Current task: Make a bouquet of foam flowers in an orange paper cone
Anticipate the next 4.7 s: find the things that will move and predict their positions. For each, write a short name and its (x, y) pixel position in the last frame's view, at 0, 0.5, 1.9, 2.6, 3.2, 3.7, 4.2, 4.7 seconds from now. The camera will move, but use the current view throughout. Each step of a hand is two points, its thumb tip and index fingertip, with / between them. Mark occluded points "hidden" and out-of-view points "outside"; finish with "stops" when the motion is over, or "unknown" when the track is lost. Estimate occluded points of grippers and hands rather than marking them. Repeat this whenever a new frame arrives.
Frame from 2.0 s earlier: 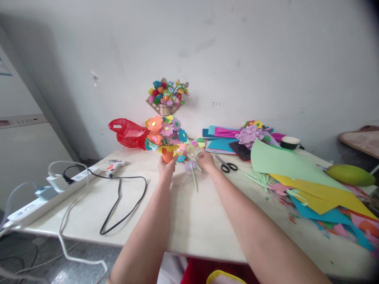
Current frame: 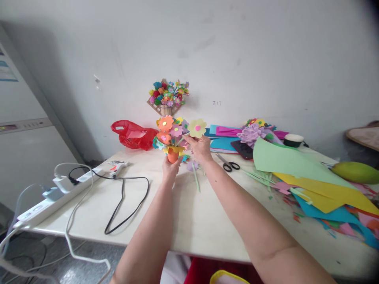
pale yellow foam flower with pink center: (198, 129) (193, 131) (187, 133) (189, 132) (186, 131) (184, 137) (182, 138) (180, 141)
right hand: (184, 133)/(186, 140) (182, 137)/(184, 140) (183, 139)/(185, 128) (182, 140)/(181, 135) (181, 140)/(182, 145) (180, 144)/(183, 149) stops

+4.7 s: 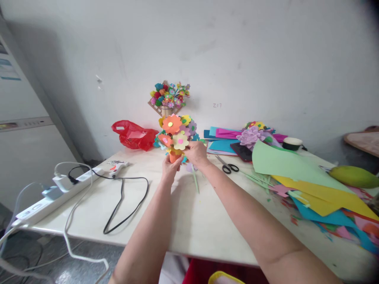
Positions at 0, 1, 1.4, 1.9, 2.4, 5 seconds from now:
pale yellow foam flower with pink center: (180, 142) (176, 152) (175, 154) (172, 145) (174, 143) (168, 149)
right hand: (182, 147)/(181, 151) (183, 153)/(178, 150) (181, 157)/(175, 147) (177, 157)/(176, 149) (175, 143)/(175, 147) (173, 146)/(172, 153)

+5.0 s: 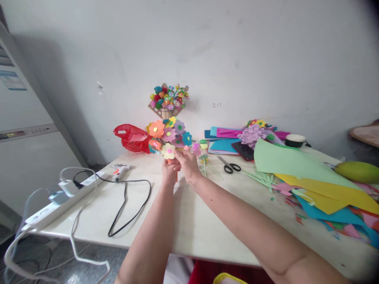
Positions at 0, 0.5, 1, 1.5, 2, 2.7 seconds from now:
pale yellow foam flower with pink center: (169, 151) (164, 151) (161, 151) (169, 151) (160, 157) (169, 152)
right hand: (174, 148)/(173, 155) (185, 149)/(184, 161) unknown

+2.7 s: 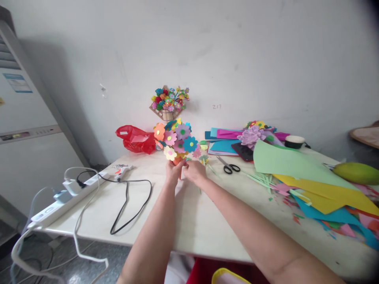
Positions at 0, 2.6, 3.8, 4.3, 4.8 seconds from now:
pale yellow foam flower with pink center: (170, 153) (162, 153) (165, 150) (165, 151) (162, 149)
right hand: (185, 168)/(183, 169) (181, 167)/(180, 167) (207, 164)/(206, 164) (203, 168)/(205, 166) (208, 168)/(205, 164)

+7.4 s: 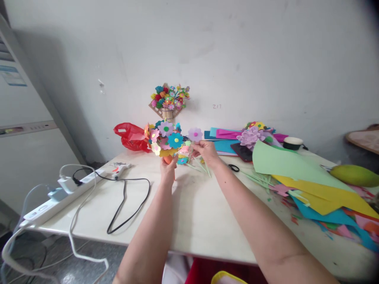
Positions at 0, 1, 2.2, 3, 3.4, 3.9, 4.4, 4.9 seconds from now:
foam flower bouquet in orange paper cone: (166, 142) (168, 142) (171, 142) stops
pale yellow foam flower with pink center: (156, 148) (169, 145) (171, 144) stops
lavender foam flower with green stem: (195, 135) (189, 136) (191, 129) (190, 124) (186, 125) (185, 135) stops
left hand: (178, 154)/(171, 157) (179, 157)/(170, 157) (184, 158)/(175, 158) stops
right hand: (189, 144)/(191, 148) (179, 143)/(182, 148) (182, 135)/(182, 142) (183, 136)/(183, 139) (181, 137)/(182, 139) (181, 138)/(180, 125) (184, 139)/(180, 127) (184, 142)/(181, 126)

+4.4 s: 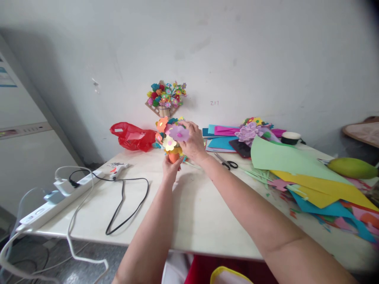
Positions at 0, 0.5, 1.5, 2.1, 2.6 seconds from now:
lavender foam flower with green stem: (179, 133) (180, 134) (183, 143) (183, 131) (184, 126)
right hand: (181, 138)/(176, 125) (181, 140)/(177, 124) (181, 137)/(173, 128) (179, 137)/(176, 128) (180, 138)/(177, 135)

